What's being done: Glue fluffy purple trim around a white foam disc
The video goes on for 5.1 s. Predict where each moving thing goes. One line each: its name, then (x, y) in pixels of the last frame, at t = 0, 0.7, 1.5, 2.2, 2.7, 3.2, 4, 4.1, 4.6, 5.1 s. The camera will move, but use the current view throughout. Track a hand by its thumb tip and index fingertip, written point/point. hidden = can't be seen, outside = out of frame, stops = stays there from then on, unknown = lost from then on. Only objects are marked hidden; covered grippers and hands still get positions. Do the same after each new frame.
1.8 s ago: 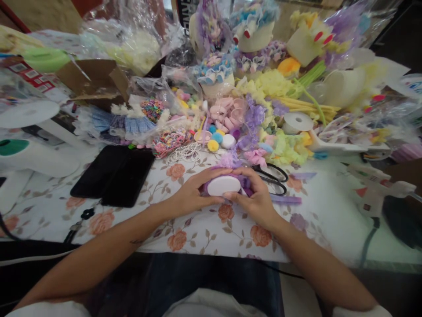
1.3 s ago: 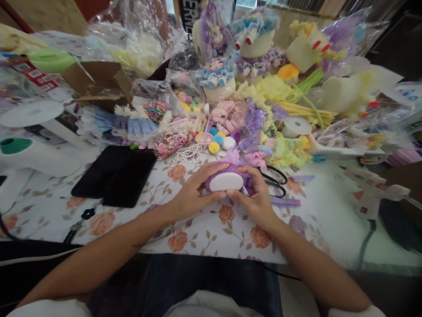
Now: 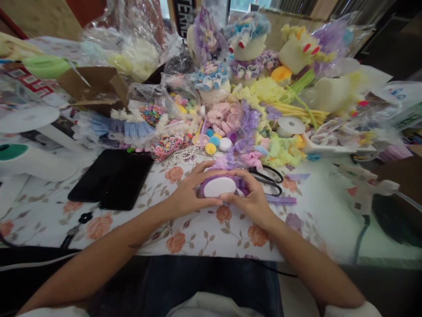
white foam disc with purple ruffles: (220, 185) (220, 184) (224, 178) (217, 186) (226, 179) (240, 168) (217, 190) (217, 190) (219, 185) (226, 177)
left hand: (220, 204)/(224, 172) (222, 192)/(224, 179) (216, 187)/(214, 170) (222, 198)/(225, 176) (220, 199)/(222, 164) (228, 209)/(227, 174) (224, 212)/(226, 174) (222, 212)/(226, 174) (222, 207)/(224, 171) (225, 195)/(221, 169)
right hand: (220, 194)/(226, 175) (221, 192)/(225, 179) (225, 185)/(234, 171) (218, 195)/(226, 181) (227, 187)/(237, 170) (241, 173)/(254, 161) (219, 197)/(227, 180) (219, 196)/(228, 178) (221, 192)/(231, 177) (228, 184)/(240, 169)

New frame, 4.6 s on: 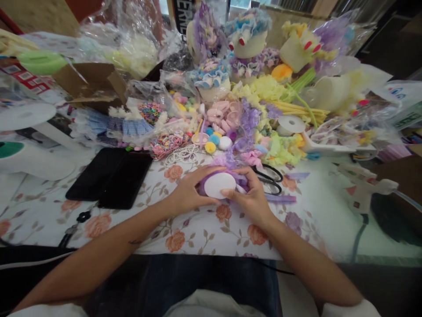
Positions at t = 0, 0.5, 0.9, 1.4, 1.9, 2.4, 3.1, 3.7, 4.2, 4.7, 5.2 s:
white foam disc with purple ruffles: (220, 184) (226, 175) (226, 173) (228, 172) (221, 185) (217, 190) (225, 176) (234, 162) (215, 181) (219, 179) (224, 171)
left hand: (223, 206)/(224, 169) (225, 193)/(221, 167) (222, 189)/(214, 179) (221, 186)/(216, 178) (219, 207)/(225, 169) (221, 211)/(227, 176) (223, 194)/(222, 169) (224, 183)/(226, 172) (220, 204)/(222, 165) (222, 202)/(221, 165) (222, 188)/(216, 172)
right hand: (221, 191)/(231, 176) (228, 183)/(240, 168) (229, 179)/(240, 167) (230, 178)/(241, 167) (223, 191)/(232, 173) (220, 195)/(228, 178) (227, 184)/(238, 168) (235, 167)/(247, 160) (217, 187)/(226, 170) (221, 188)/(231, 170) (226, 177)/(237, 164)

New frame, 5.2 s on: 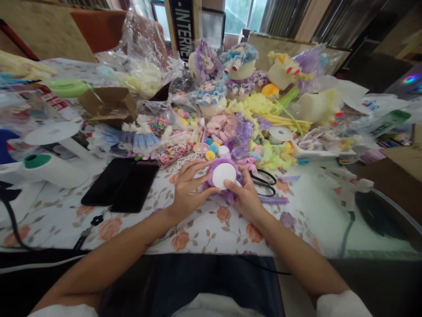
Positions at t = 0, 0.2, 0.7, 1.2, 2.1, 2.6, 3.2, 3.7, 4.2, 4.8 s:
white foam disc with purple ruffles: (224, 175) (221, 180) (217, 190) (222, 180) (220, 180) (217, 188) (232, 184) (228, 186) (225, 183) (219, 181)
left hand: (222, 190)/(216, 176) (222, 199)/(220, 169) (220, 211)/(224, 177) (220, 196)/(218, 175) (208, 180)/(216, 170) (214, 196)/(220, 181) (206, 200)/(216, 182) (212, 196)/(215, 169) (220, 211)/(229, 194) (216, 189)/(210, 162)
right hand: (225, 180)/(234, 169) (222, 186)/(230, 173) (219, 196)/(226, 179) (224, 185)/(232, 172) (224, 191)/(229, 182) (223, 198)/(222, 190) (232, 195)/(249, 179) (228, 194)/(235, 178) (226, 192)/(227, 178) (218, 191)/(229, 170)

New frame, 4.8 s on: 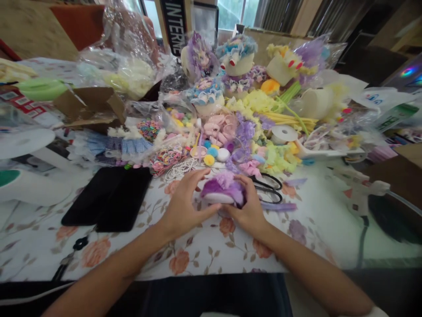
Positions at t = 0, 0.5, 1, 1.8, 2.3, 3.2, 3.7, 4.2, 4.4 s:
white foam disc with purple ruffles: (221, 191) (217, 193) (219, 192) (217, 195) (216, 191) (208, 183) (218, 193) (219, 191) (221, 190)
fluffy purple trim strip: (279, 207) (279, 207) (279, 207) (279, 207) (279, 207) (177, 234) (191, 250) (195, 249) (196, 248)
left hand: (218, 201)/(210, 170) (223, 208)/(216, 181) (220, 198)/(221, 186) (213, 187)/(217, 187) (221, 203)/(217, 185) (217, 195)/(208, 182) (218, 209)/(221, 186) (218, 202)/(220, 181) (216, 198)/(219, 180)
right hand: (220, 202)/(231, 177) (218, 207)/(226, 171) (223, 201)/(225, 178) (222, 201)/(225, 180) (224, 200)/(226, 177) (176, 257)/(178, 229) (216, 205)/(218, 179) (218, 200)/(221, 182) (218, 199)/(223, 180)

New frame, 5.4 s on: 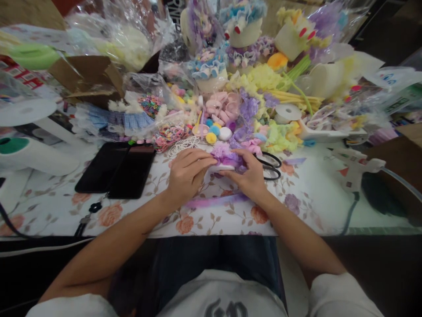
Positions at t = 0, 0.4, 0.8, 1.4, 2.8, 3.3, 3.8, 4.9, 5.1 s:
white foam disc with purple ruffles: (226, 159) (226, 158) (226, 159) (226, 159) (221, 162) (219, 164) (219, 165) (217, 165) (206, 151)
lavender ruffled lace strip: (245, 129) (245, 129) (245, 129) (245, 129) (245, 129) (245, 129) (245, 129) (245, 129) (241, 149)
left hand: (210, 165)/(219, 164) (220, 175)/(220, 160) (216, 173)/(222, 163) (217, 175)/(220, 161) (215, 165)/(208, 160) (217, 170)/(219, 160) (216, 172)/(219, 161) (217, 171)/(215, 162) (204, 154)/(201, 153)
right hand: (218, 170)/(228, 153) (221, 168)/(231, 152) (222, 170)/(232, 153) (222, 169)/(231, 154) (218, 169)/(225, 156) (217, 176)/(224, 159) (216, 176)/(222, 161) (214, 176)/(221, 155) (246, 155)/(246, 152)

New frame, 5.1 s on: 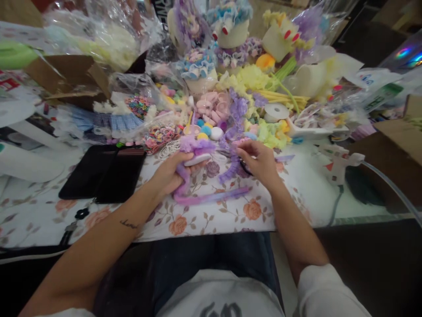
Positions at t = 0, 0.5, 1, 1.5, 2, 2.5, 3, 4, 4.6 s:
white foam disc with purple ruffles: (197, 151) (186, 144) (185, 143) (186, 144) (191, 145) (185, 141) stops
black-handled scissors: (243, 161) (254, 164) (259, 165) (267, 149) (288, 163) (220, 175) (220, 182) stops
fluffy purple trim strip: (194, 200) (194, 198) (195, 197) (194, 197) (194, 198) (186, 195) (189, 192) stops
lavender ruffled lace strip: (231, 148) (229, 148) (230, 145) (237, 132) (232, 130) stops
left hand: (194, 154)/(191, 153) (188, 147)/(182, 145) (185, 146)/(181, 146) (186, 146)/(181, 145) (191, 150)/(188, 144) (187, 148)/(182, 142) (189, 149)/(184, 141) stops
right hand: (236, 154)/(237, 151) (265, 169)/(262, 169) (267, 171)/(266, 171) (268, 153)/(273, 157) (289, 171)/(287, 169) (228, 171)/(222, 197) (224, 177)/(225, 203) (223, 177)/(224, 202) (220, 182)/(224, 204)

